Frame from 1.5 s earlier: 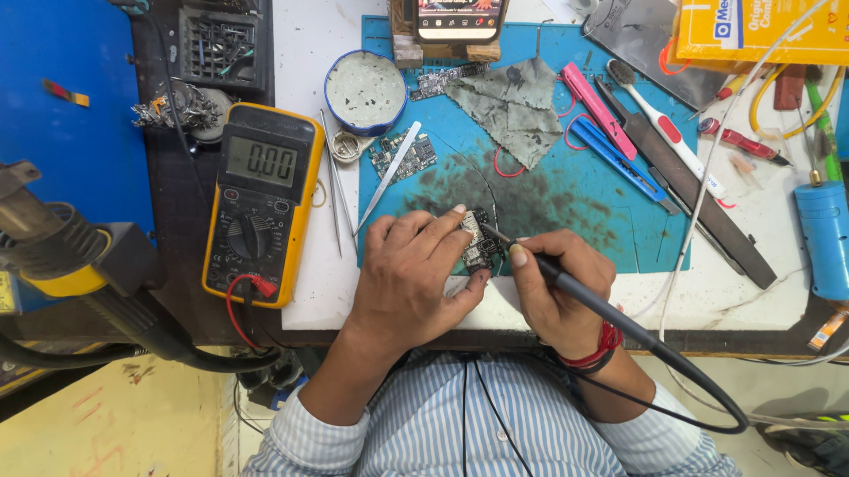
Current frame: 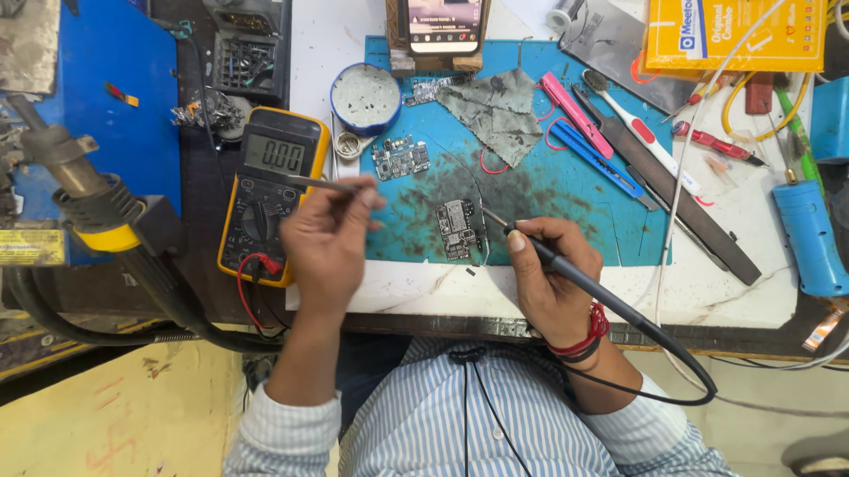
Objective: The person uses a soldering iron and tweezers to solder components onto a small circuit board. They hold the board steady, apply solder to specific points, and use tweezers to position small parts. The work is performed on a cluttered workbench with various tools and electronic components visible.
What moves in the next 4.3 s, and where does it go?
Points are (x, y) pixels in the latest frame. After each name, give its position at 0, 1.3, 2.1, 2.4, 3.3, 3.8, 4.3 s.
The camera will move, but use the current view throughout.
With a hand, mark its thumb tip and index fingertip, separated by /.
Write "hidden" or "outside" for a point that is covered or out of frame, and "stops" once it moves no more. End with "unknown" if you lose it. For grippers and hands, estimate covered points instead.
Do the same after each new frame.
flat metal tweezers: (332, 186) (335, 98) (343, 108) (347, 109) (336, 165) (424, 229) (429, 231)
left hand: (369, 189)/(366, 173) (364, 94)/(363, 86) (371, 105)/(364, 93) (373, 105)/(367, 96) (385, 161)/(376, 153) (449, 228)/(447, 221) (452, 229)/(449, 223)
right hand: (515, 234)/(524, 226) (517, 239)/(526, 229) (513, 244)/(523, 233) (513, 245)/(522, 234) (515, 242)/(525, 233) (520, 248)/(529, 241) (515, 248)/(523, 243)

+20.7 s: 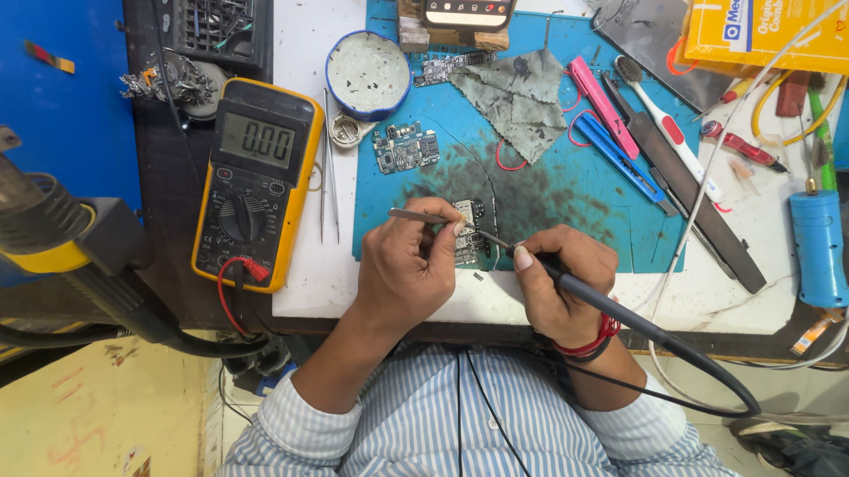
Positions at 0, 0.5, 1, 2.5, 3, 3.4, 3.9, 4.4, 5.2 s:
black soldering iron: (572, 284) (574, 284) (572, 283) (572, 283) (573, 282) (573, 282) (571, 283) (534, 290) (512, 253)
flat metal tweezers: (431, 219) (432, 219) (431, 220) (434, 220) (433, 220) (433, 220) (433, 219) (383, 215) (394, 184)
left hand: (456, 222)/(451, 214) (456, 222)/(452, 214) (456, 223)/(452, 215) (459, 224)/(454, 218) (458, 224)/(453, 216) (457, 223)/(453, 215) (458, 223)/(453, 215) (425, 211)/(416, 203) (426, 182)/(419, 175)
right hand: (523, 249)/(527, 252) (524, 250)/(527, 250) (522, 250)/(527, 251) (523, 249)/(527, 252) (522, 249)/(527, 252) (523, 250)/(528, 252) (523, 250)/(528, 253) (492, 257)/(498, 216) (459, 244)/(494, 179)

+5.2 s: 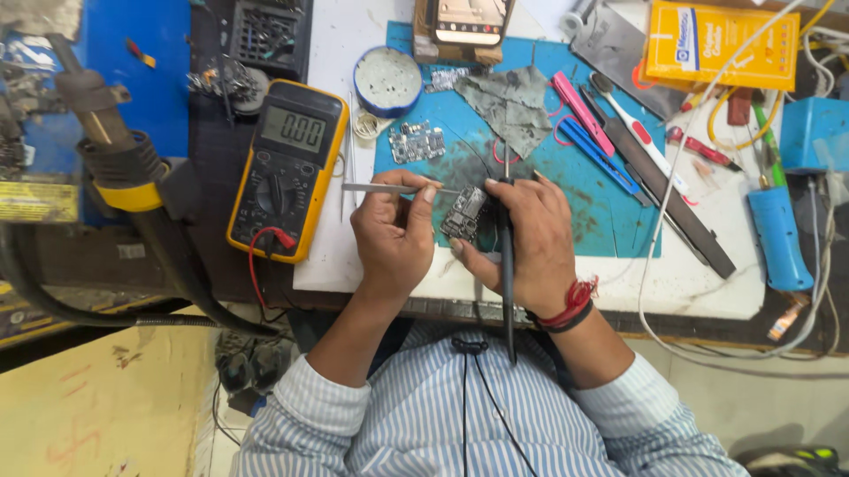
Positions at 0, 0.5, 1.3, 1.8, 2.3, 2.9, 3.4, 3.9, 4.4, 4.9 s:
black soldering iron: (508, 252) (503, 256) (498, 260) (508, 257) (521, 264) (519, 278) (543, 298) stops
flat metal tweezers: (401, 189) (391, 180) (397, 193) (405, 214) (420, 216) (412, 233) (421, 234) stops
left hand: (430, 189)/(424, 182) (421, 180)/(416, 174) (427, 194)/(421, 187) (435, 216)/(431, 211) (446, 218)/(444, 212) (441, 233)/(436, 228) (449, 236)/(445, 228) stops
right hand: (459, 246)/(491, 184) (455, 248)/(488, 188) (454, 252)/(481, 194) (479, 230)/(493, 188) (490, 227)/(502, 192) (483, 250)/(511, 207) (504, 268)/(512, 259) (506, 271)/(512, 266) stops

